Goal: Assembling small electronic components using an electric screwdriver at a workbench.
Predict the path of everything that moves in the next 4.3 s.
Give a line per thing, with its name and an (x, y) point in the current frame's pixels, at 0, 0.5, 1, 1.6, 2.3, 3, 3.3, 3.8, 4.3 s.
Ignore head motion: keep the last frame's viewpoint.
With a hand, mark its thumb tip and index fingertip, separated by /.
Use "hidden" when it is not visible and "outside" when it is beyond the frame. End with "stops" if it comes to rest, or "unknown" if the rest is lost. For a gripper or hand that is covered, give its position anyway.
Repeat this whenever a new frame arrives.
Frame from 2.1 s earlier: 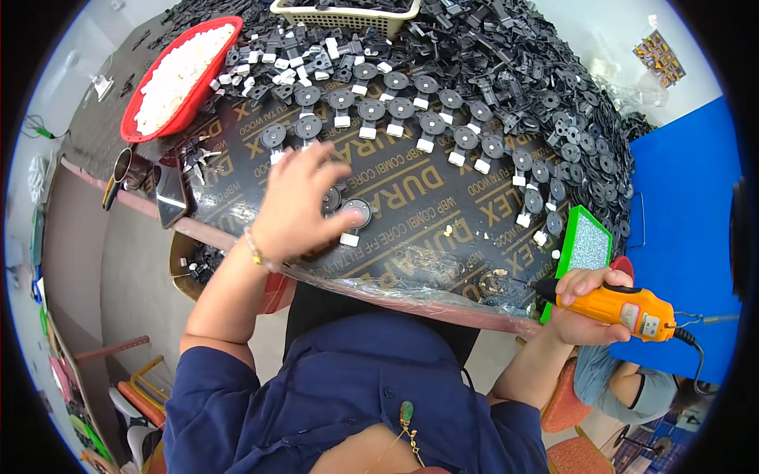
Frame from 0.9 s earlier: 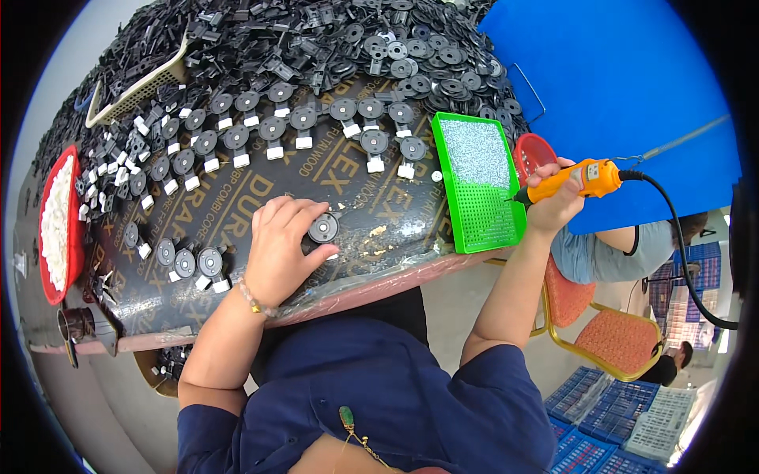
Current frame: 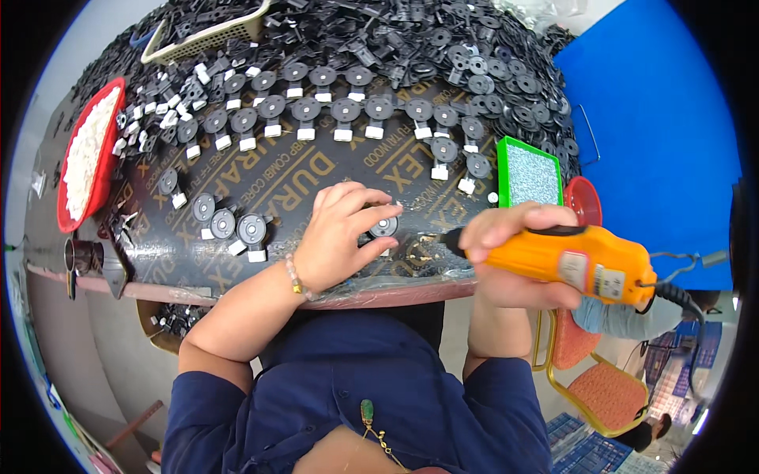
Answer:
orange electric screwdriver: (563, 257) (522, 221) (500, 202) (523, 232) (549, 246) (512, 206) (493, 209) (615, 220) (614, 232)
left hand: (387, 245)/(395, 210) (387, 241)/(386, 219) (386, 244)/(385, 208) (386, 238)/(391, 217) (395, 246)/(386, 235) (388, 247)/(387, 208) stops
right hand: (580, 326)/(541, 215) (557, 288)/(486, 182) (508, 245)/(442, 176) (548, 307)/(480, 193) (596, 308)/(544, 206) (537, 256)/(468, 171) (480, 249)/(433, 180) (616, 225)/(598, 194) (619, 235)/(605, 209)

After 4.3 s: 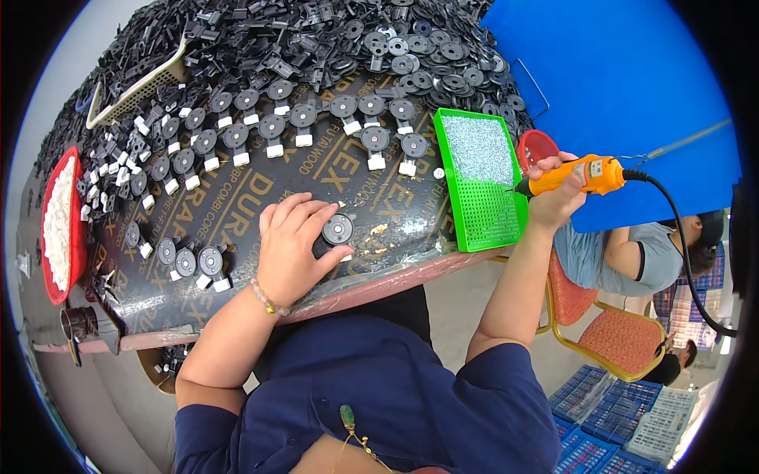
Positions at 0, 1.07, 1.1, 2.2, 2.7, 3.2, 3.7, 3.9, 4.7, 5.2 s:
orange electric screwdriver: (575, 177) (426, 201) (422, 205) (576, 179) (528, 229) (439, 214) (425, 206) (504, 223) (584, 182) (579, 181)
black disc part with white tab: (337, 229) (342, 238) (342, 239) (339, 229) (341, 229) (341, 231) (336, 236) (257, 244) (242, 247) (233, 248)
black disc part with white tab: (133, 233) (133, 233) (133, 233) (133, 233) (133, 233) (133, 233) (133, 233) (133, 233) (293, 226) (325, 221)
left hand: (344, 251)/(333, 209) (349, 256)/(341, 221) (349, 256)/(341, 222) (345, 250)/(335, 209) (344, 248)/(337, 211) (346, 250)/(341, 214) (336, 249)/(327, 217) (264, 248)/(246, 220) (288, 246)/(283, 202) (327, 240)/(324, 204)
right hand: (580, 178)/(562, 155) (434, 247)/(366, 180) (424, 254)/(361, 184) (581, 182)/(562, 157) (554, 291)/(493, 185) (451, 279)/(376, 194) (469, 262)/(374, 192) (555, 278)/(471, 183) (593, 185)/(572, 158) (586, 180)/(567, 158)

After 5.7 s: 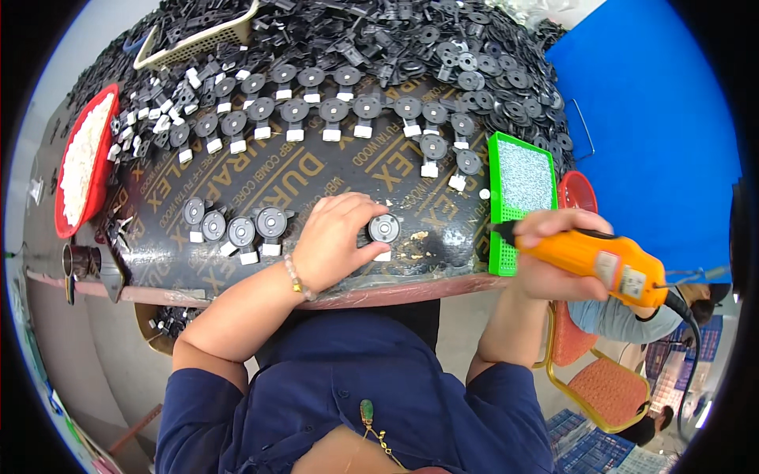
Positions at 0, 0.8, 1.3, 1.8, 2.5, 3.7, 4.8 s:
orange electric screwdriver: (591, 260) (491, 226) (613, 215) (611, 227) (560, 262) (500, 206) (611, 227)
left hand: (382, 246)/(382, 211) (386, 247)/(386, 213) (385, 247)/(385, 212) (381, 249)/(385, 214) (388, 253)/(399, 224) (389, 251)/(385, 215) (384, 246)/(386, 210)
right hand: (604, 313)/(584, 211) (482, 272)/(435, 186) (617, 216)/(601, 193) (616, 228)/(603, 204) (577, 323)/(538, 214) (524, 258)/(454, 173) (616, 230)/(604, 203)

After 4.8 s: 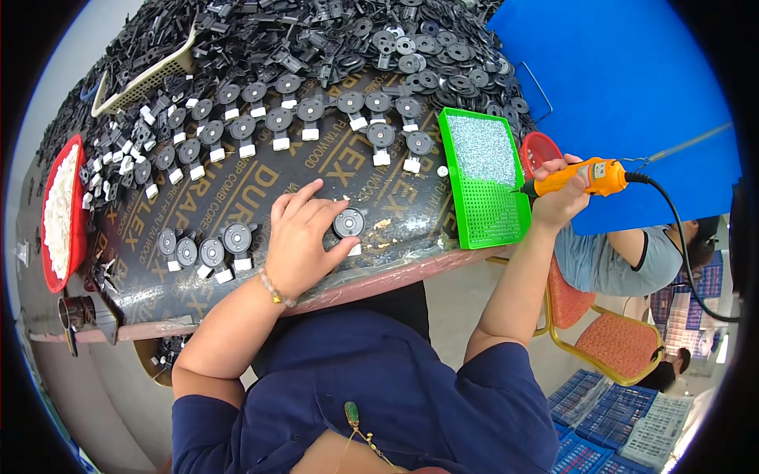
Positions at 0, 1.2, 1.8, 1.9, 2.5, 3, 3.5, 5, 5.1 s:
orange electric screwdriver: (579, 179) (453, 207) (437, 216) (428, 223) (511, 219) (454, 217) (453, 195) (475, 182) (479, 181)
black disc part with white tab: (237, 238) (237, 238) (237, 238) (237, 238) (237, 238) (239, 234) (141, 308) hidden hidden
black disc part with white tab: (347, 223) (350, 224) (353, 224) (352, 224) (258, 260) (255, 261) (148, 327) hidden hidden
black disc part with white tab: (186, 251) (186, 251) (186, 251) (186, 251) (186, 251) (196, 264) hidden hidden hidden
left hand: (350, 241)/(344, 206) (352, 243)/(347, 207) (353, 243)/(349, 209) (352, 242)/(348, 209) (276, 270)/(247, 214) (254, 276)/(245, 244) (155, 323)/(124, 303) (130, 457)/(179, 438) (128, 456)/(193, 458)
right hand: (584, 180)/(567, 156) (482, 265)/(401, 181) (442, 270)/(378, 195) (424, 274)/(369, 201) (554, 265)/(485, 171) (508, 268)/(422, 174) (517, 235)/(422, 149) (537, 224)/(449, 132) (539, 228)/(451, 136)

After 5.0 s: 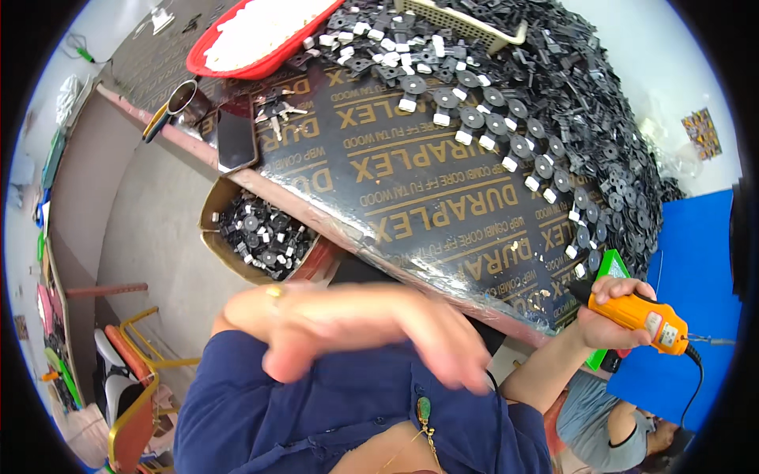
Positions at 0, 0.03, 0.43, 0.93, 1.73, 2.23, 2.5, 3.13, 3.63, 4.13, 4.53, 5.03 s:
orange electric screwdriver: (637, 316) (639, 317) (635, 344) (641, 348) (645, 361) (644, 357) (642, 360) (649, 378) (633, 274) (615, 261) (629, 268) (642, 359)
black disc part with white tab: (582, 237) (582, 237) (582, 237) (582, 237) (557, 225) (534, 225) (520, 230) (516, 234) (513, 241) (515, 246) (514, 246) (520, 258)
black disc part with white tab: (594, 261) (594, 261) (594, 261) (594, 261) (563, 257) (542, 254) (528, 259) (542, 264) stops
left hand: (232, 358)/(454, 383) (240, 360)/(476, 411) (366, 295)/(560, 460) (571, 354)/(572, 352) (551, 301)/(580, 264) (521, 306)/(559, 260) (507, 319)/(544, 265) (516, 252)/(534, 216) (510, 255)/(528, 225) (510, 256)/(518, 232) (511, 258)/(519, 234) (516, 271)/(528, 247)
right hand: (646, 354)/(643, 284) (646, 356)/(643, 286) (640, 376)/(645, 313) (641, 381)/(650, 321) (645, 377)/(649, 339) (646, 363)/(644, 336) (644, 367)/(643, 342) (648, 395)/(656, 352) (633, 304)/(612, 234) (618, 287)/(593, 228) (640, 307)/(620, 236) (646, 363)/(644, 340)

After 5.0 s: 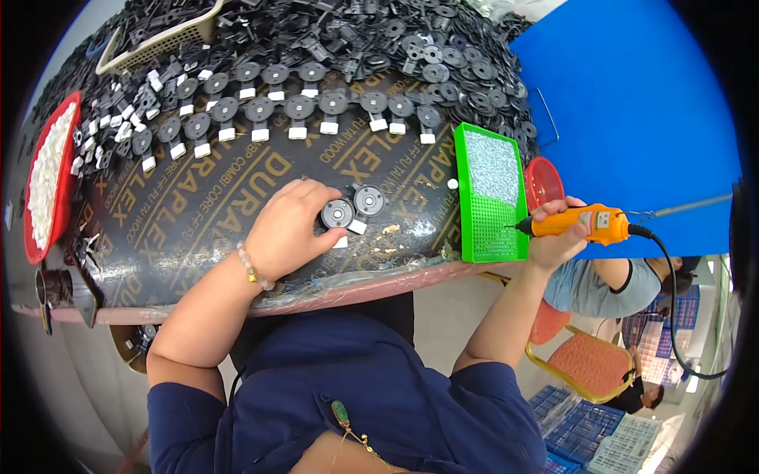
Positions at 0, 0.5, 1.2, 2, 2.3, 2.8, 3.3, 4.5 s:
orange electric screwdriver: (579, 223) (577, 223) (454, 189) (415, 179) (535, 200) (577, 227) (586, 259) (434, 199)
right hand: (585, 229)/(569, 197) (586, 227)/(569, 198) (487, 258)/(406, 152) (416, 225)/(354, 157) (558, 239)/(502, 157) (583, 234)/(566, 204) (598, 288)/(577, 216) (432, 251)/(368, 172)

